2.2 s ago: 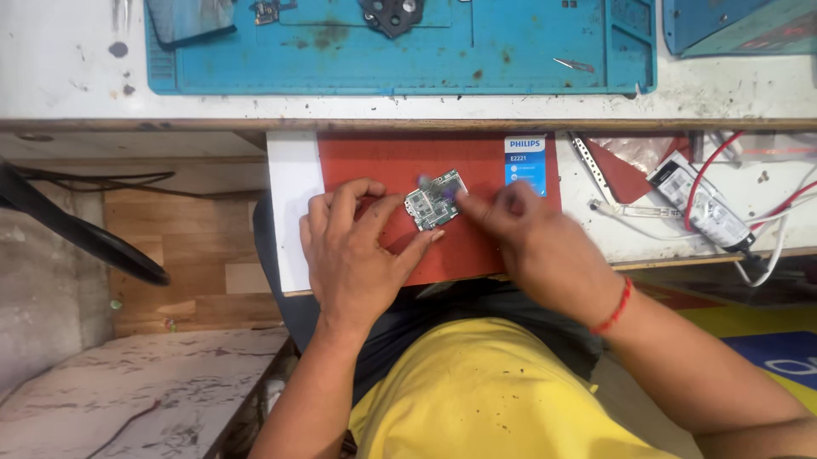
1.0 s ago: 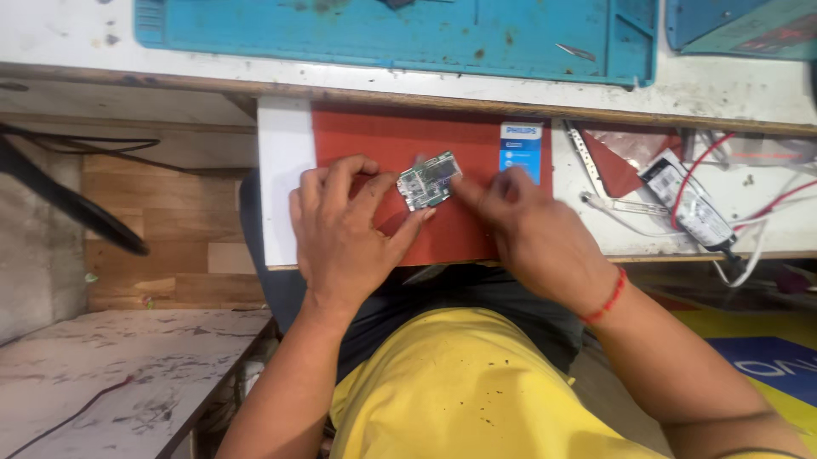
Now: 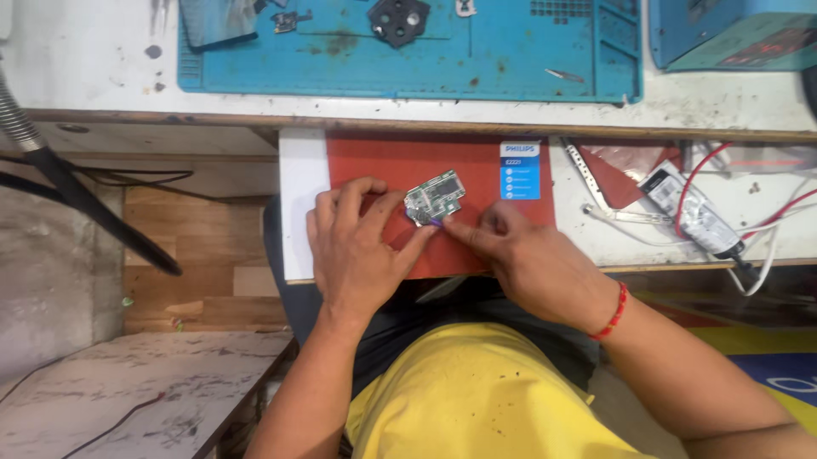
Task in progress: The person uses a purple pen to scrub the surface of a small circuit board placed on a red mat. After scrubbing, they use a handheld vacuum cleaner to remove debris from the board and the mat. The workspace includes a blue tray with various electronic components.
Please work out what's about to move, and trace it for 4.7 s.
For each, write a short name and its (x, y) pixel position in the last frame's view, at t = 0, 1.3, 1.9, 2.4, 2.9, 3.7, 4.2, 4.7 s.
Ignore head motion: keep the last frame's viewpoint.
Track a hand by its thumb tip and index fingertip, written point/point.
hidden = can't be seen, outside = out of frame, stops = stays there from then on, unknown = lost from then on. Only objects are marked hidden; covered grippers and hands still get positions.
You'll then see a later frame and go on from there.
purple and green toothbrush: (442, 223) (463, 185) (533, 192) (517, 176) (574, 151) stops
black hot air gun with hose: hidden hidden outside (118, 124) (331, 244) (258, 238) (274, 224) (276, 225)
left hand: (429, 231)/(400, 196) (425, 228)/(397, 193) (177, 118)/(94, 105) (1, 44)/outside (309, 256)/(305, 223) (314, 198)/(333, 196) (331, 191)/(341, 182) (349, 199)/(354, 185)
right hand: (492, 253)/(446, 217) (509, 234)/(463, 194) (550, 218)/(562, 185) (537, 208)/(549, 178) (445, 266)/(457, 197) (464, 207)/(447, 160) (461, 201)/(440, 160) (456, 200)/(438, 159)

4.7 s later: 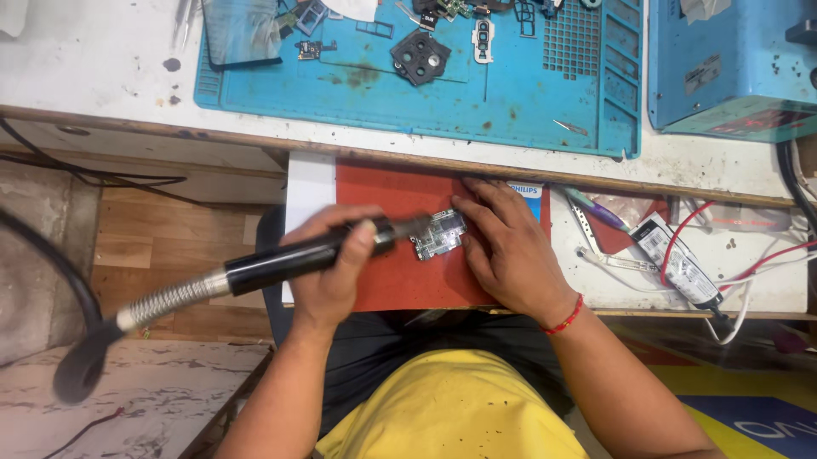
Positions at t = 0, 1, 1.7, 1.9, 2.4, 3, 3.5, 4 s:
black hot air gun with hose: (309, 255) (326, 273) (323, 269) (327, 268) (324, 260) (332, 269) (330, 261) (335, 266)
left hand: (375, 232)/(376, 216) (371, 242)/(376, 228) (371, 236)/(370, 219) (376, 238)/(374, 220) (377, 233)/(373, 215) (385, 238)/(378, 219) stops

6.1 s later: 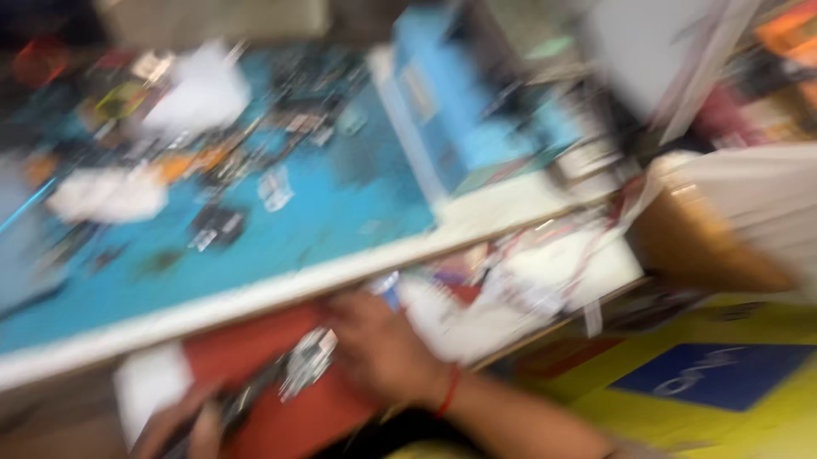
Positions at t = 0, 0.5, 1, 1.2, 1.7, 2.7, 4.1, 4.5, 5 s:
black hot air gun with hose: hidden (135, 457) outside (136, 452) outside outside outside outside outside
right hand: (340, 350)/(324, 318) (317, 355)/(301, 326) (310, 357)/(294, 329) (311, 355)/(297, 327) (309, 353)/(296, 323) (307, 351)/(293, 323) (312, 377)/(283, 351) (313, 367)/(284, 336) (310, 358)/(273, 339)

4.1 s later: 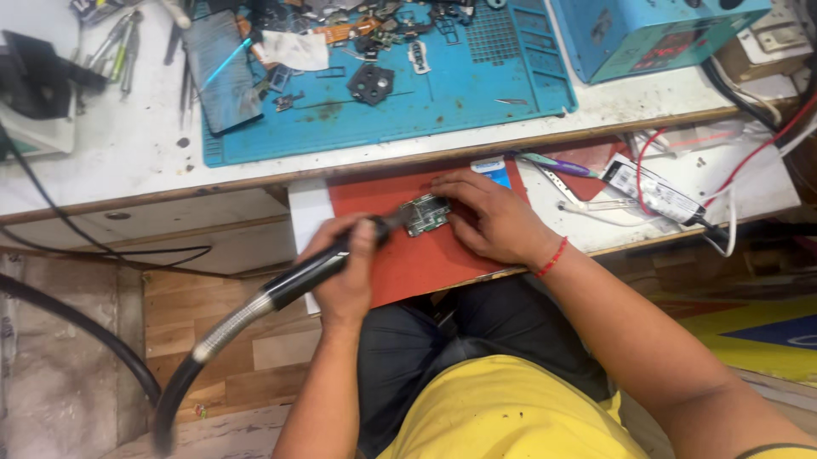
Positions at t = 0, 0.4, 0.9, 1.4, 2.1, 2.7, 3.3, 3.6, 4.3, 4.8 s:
black hot air gun with hose: (324, 265) (327, 256) (322, 250) (333, 254) (333, 250) (316, 261) (327, 264) (335, 262) (339, 271) (317, 269)
right hand: (453, 218)/(432, 189) (453, 211)/(432, 181) (450, 204)/(422, 183) (453, 205)/(424, 181) (440, 200)/(417, 175) stops

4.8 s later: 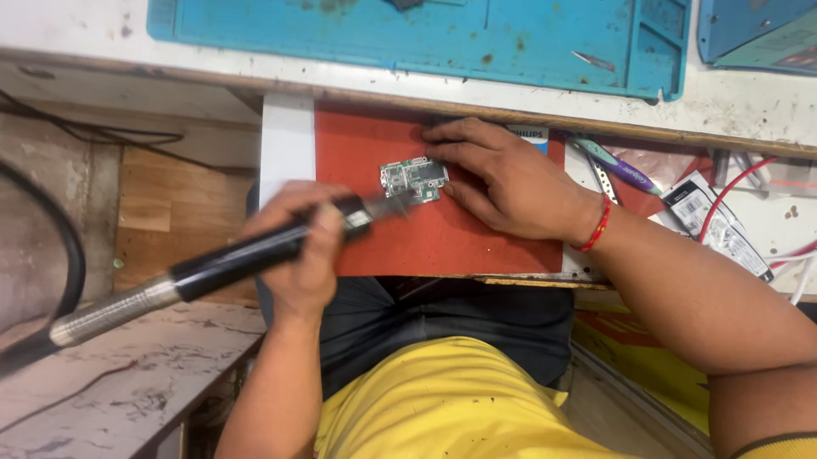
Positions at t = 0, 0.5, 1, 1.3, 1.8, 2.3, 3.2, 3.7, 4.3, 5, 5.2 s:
black hot air gun with hose: (271, 249) (274, 250) (285, 248) (290, 256) (277, 247) (270, 241) (269, 240) (286, 245) (276, 245) stops

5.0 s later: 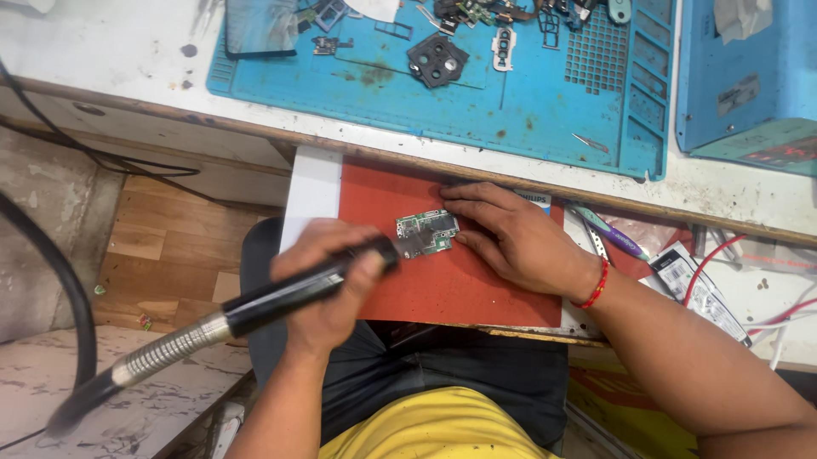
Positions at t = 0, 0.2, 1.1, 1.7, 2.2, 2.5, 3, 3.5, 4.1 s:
black hot air gun with hose: (309, 286) (305, 284) (302, 290) (326, 304) (321, 296) (303, 282) (301, 281) (307, 286) (295, 290)

